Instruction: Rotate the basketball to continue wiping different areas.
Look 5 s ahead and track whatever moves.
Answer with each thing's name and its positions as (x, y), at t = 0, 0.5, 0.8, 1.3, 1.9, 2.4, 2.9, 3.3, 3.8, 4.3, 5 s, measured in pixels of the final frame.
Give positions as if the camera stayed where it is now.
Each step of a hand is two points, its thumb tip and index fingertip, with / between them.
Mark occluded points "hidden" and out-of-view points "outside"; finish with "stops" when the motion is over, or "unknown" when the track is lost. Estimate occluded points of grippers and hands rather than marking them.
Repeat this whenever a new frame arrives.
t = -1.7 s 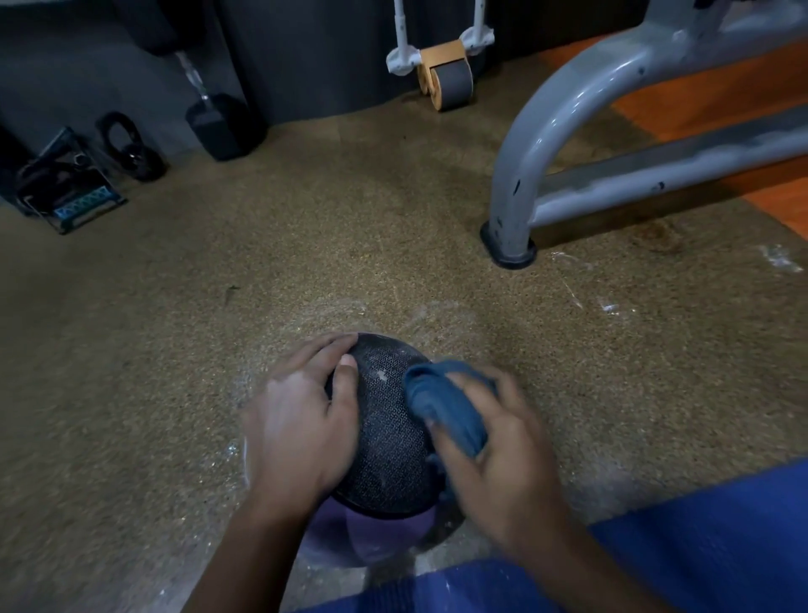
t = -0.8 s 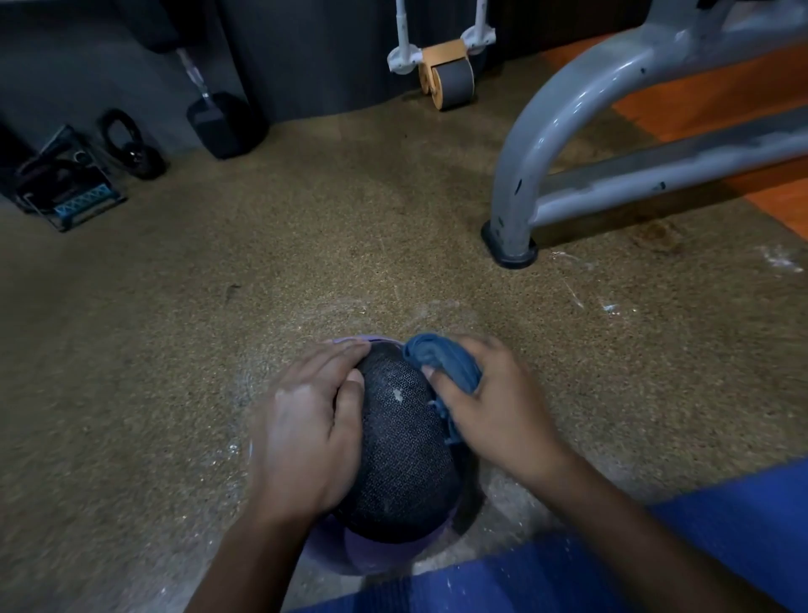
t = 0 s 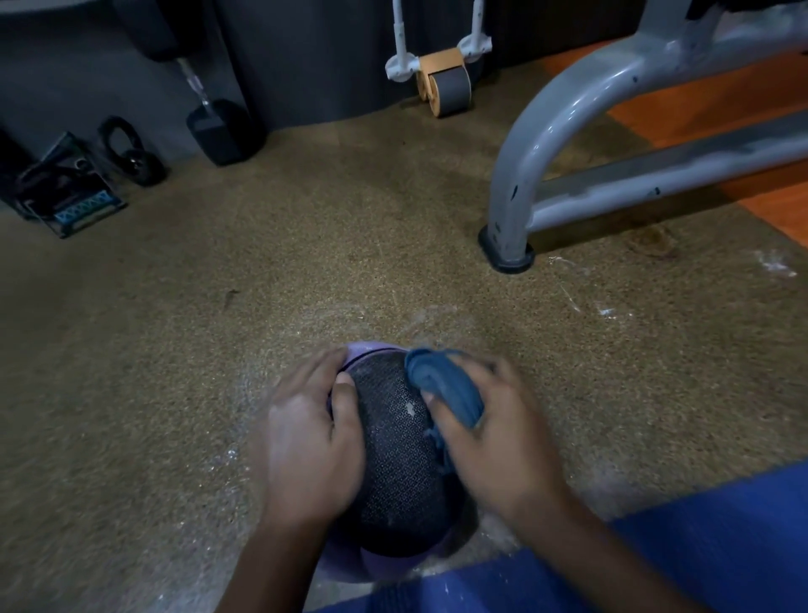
purple and black ball: (366, 460) (369, 465) (361, 470) (369, 467) (371, 468) (369, 460) (367, 455) (360, 451) (363, 446) (349, 447) (342, 443)
blue cloth: (446, 393) (474, 404) (422, 387) (425, 368) (463, 381) (470, 389) (475, 390) (455, 372) (469, 383) (459, 385) (443, 399)
left hand: (341, 376)/(351, 350) (341, 386)/(359, 357) (330, 394)/(348, 364) (347, 391)/(367, 358) (345, 395)/(366, 362) (338, 376)/(360, 348) (365, 356)/(356, 339) (367, 353)/(349, 335) (358, 345)/(348, 328) (333, 347)/(327, 336) (364, 347)/(365, 329)
right hand: (427, 397)/(431, 363) (453, 400)/(459, 381) (403, 396)/(407, 357) (409, 372)/(415, 349) (440, 373)/(445, 373) (441, 382)/(445, 375) (457, 378)/(448, 382) (435, 358)/(435, 361) (450, 367)/(444, 369) (440, 374)/(439, 383) (420, 388)/(419, 372)

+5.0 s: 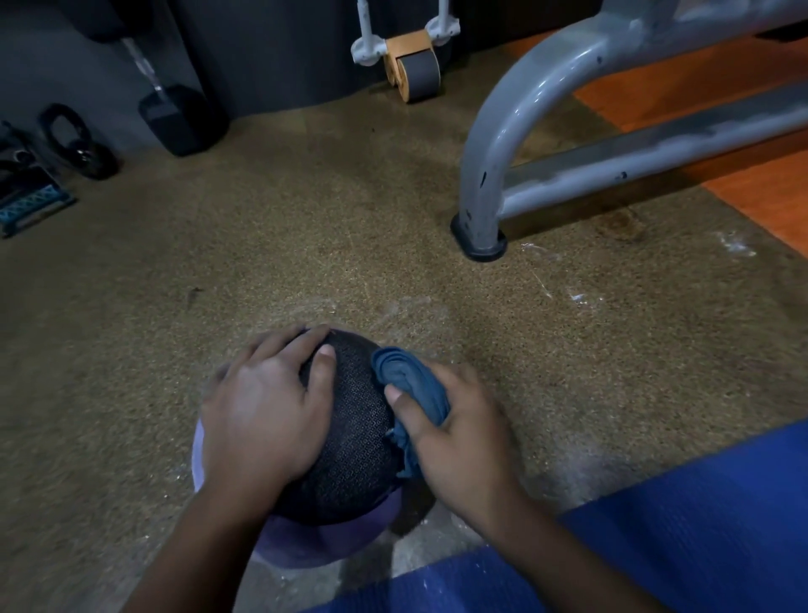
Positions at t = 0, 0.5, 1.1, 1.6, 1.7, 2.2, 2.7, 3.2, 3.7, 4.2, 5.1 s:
purple and black ball: (307, 446) (307, 446) (304, 442) (302, 441) (296, 442) (290, 443) (281, 442) (275, 444) (279, 440) (290, 440) (292, 446)
blue cloth: (412, 394) (401, 410) (392, 412) (390, 414) (415, 400) (411, 407) (399, 421) (382, 436) (344, 410) (324, 388) (408, 389)
left hand: (326, 345)/(329, 324) (328, 341)/(333, 323) (309, 328)/(317, 316) (293, 326)/(302, 312) (293, 335)/(296, 316) (306, 340)/(286, 317) (294, 337)/(279, 317) (280, 339)/(267, 319) (287, 335)/(271, 316) (287, 328)/(292, 315) (270, 337)/(289, 326)
right hand: (387, 384)/(386, 368) (375, 408)/(377, 382) (367, 423)/(375, 378) (368, 421)/(373, 384) (394, 388)/(393, 388) (387, 396)/(392, 383) (376, 417)/(381, 386) (357, 449)/(369, 398) (318, 420)/(328, 367) (296, 403)/(313, 352) (391, 373)/(388, 387)

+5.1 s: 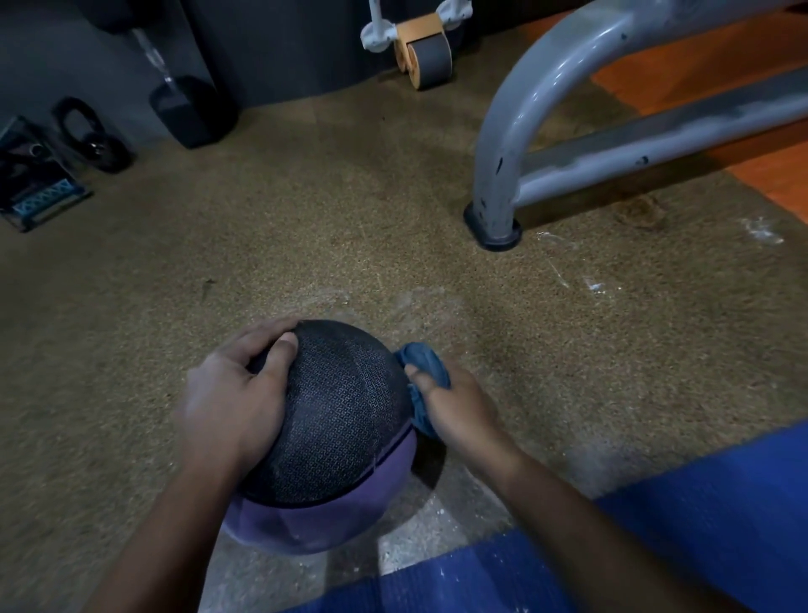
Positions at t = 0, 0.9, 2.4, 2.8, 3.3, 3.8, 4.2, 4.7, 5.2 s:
purple and black ball: (311, 436) (300, 461) (293, 424) (304, 421) (294, 426) (299, 427) (296, 427) (293, 421) (295, 409)
blue cloth: (424, 379) (336, 334) (400, 376) (427, 391) (407, 367) (389, 330) (355, 338) (412, 382) (412, 385)
left hand: (287, 328)/(305, 316) (274, 384)/(285, 351) (270, 312)/(273, 311) (288, 303)/(292, 302) (260, 317)/(266, 311) (265, 317)/(273, 310) (283, 316)/(291, 307) (288, 309)/(293, 307) (281, 291)/(286, 297)
right hand: (408, 363)/(405, 377) (311, 330)/(322, 334) (382, 361)/(376, 366) (411, 374)/(402, 385) (389, 353)/(385, 367) (373, 321)/(372, 332) (334, 325)/(346, 339) (389, 366)/(385, 377) (394, 367)/(386, 369)

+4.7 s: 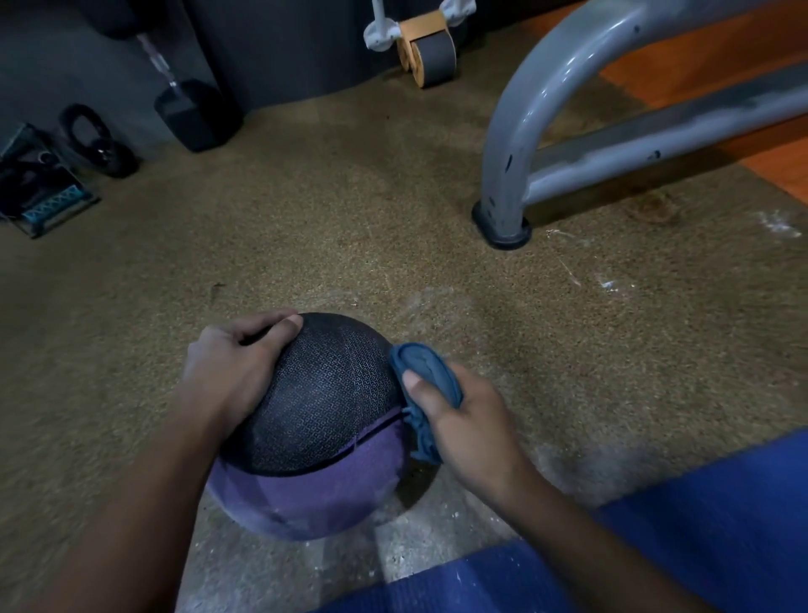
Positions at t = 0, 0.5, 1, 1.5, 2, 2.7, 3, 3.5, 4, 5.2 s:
purple and black ball: (307, 426) (308, 414) (314, 405) (328, 397) (372, 429) (350, 417) (352, 415) (355, 410) (353, 400) (351, 393)
blue cloth: (427, 386) (426, 388) (437, 425) (443, 412) (485, 386) (380, 340) (455, 352) (458, 355) (454, 350) (412, 381)
left hand: (299, 313)/(304, 311) (292, 294)/(297, 300) (300, 275)/(303, 276) (244, 325)/(275, 333) (262, 363)/(287, 375) (313, 328)/(321, 305) (328, 322)/(318, 291) (329, 312)/(325, 293) (324, 300)/(328, 283) (323, 284)/(322, 278)
right hand: (403, 370)/(399, 380) (408, 371)/(399, 372) (422, 385)/(405, 409) (424, 365)/(403, 404) (451, 339)/(454, 377) (354, 349)/(370, 302) (441, 335)/(439, 350) (448, 339)/(443, 352) (443, 332)/(440, 350) (394, 394)/(404, 332)

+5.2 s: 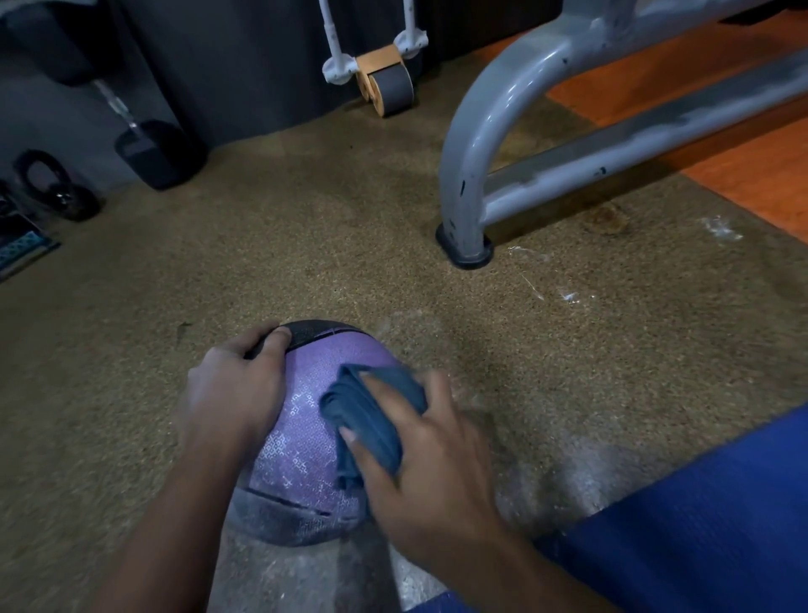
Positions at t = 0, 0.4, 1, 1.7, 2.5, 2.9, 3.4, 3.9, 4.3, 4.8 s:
purple and black ball: (313, 432) (307, 433) (306, 433) (302, 432) (291, 427) (296, 429) (296, 420) (298, 425) (316, 466) (323, 466)
blue cloth: (369, 417) (390, 418) (374, 422) (414, 380) (386, 413) (415, 401) (412, 388) (418, 409) (425, 404) (358, 434)
left hand: (275, 324)/(279, 316) (269, 325)/(271, 316) (269, 325)/(269, 318) (256, 325)/(262, 319) (242, 317)/(249, 328) (253, 309)/(255, 327) (282, 308)/(276, 318) (244, 346)/(261, 351) (229, 381)/(268, 399) (268, 360)/(269, 346)
right hand: (348, 433)/(359, 367) (371, 419)/(380, 369) (356, 424)/(370, 366) (388, 362)/(395, 348) (379, 426)/(375, 376) (398, 381)/(390, 392) (394, 374)/(388, 382) (402, 391)/(391, 405) (413, 390)/(414, 399) (345, 479)/(342, 387)

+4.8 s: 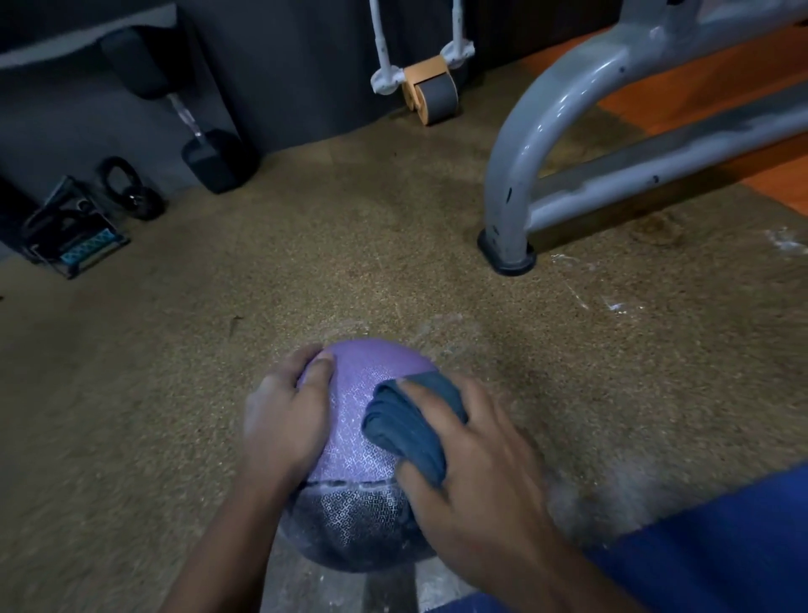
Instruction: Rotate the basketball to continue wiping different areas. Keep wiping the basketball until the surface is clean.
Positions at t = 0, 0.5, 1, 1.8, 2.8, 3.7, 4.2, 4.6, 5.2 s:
purple and black ball: (370, 454) (370, 457) (377, 450) (397, 440) (404, 434) (401, 435) (408, 435) stops
blue cloth: (410, 422) (463, 433) (481, 460) (498, 391) (513, 417) (444, 382) (491, 368) (444, 370) (475, 342)
left hand: (325, 350)/(323, 338) (318, 361)/(330, 340) (325, 346)/(330, 338) (351, 338)/(347, 327) (371, 325)/(362, 315) (363, 327)/(357, 317) (370, 328)/(361, 317) (388, 326)/(380, 316) (378, 326)/(371, 316)
right hand: (399, 463)/(396, 378) (454, 446)/(441, 394) (470, 478)/(458, 419) (494, 385)/(476, 385) (509, 412)/(496, 394) (404, 418)/(435, 312) (471, 369)/(466, 352) (423, 394)/(427, 340) (458, 335)/(455, 335)

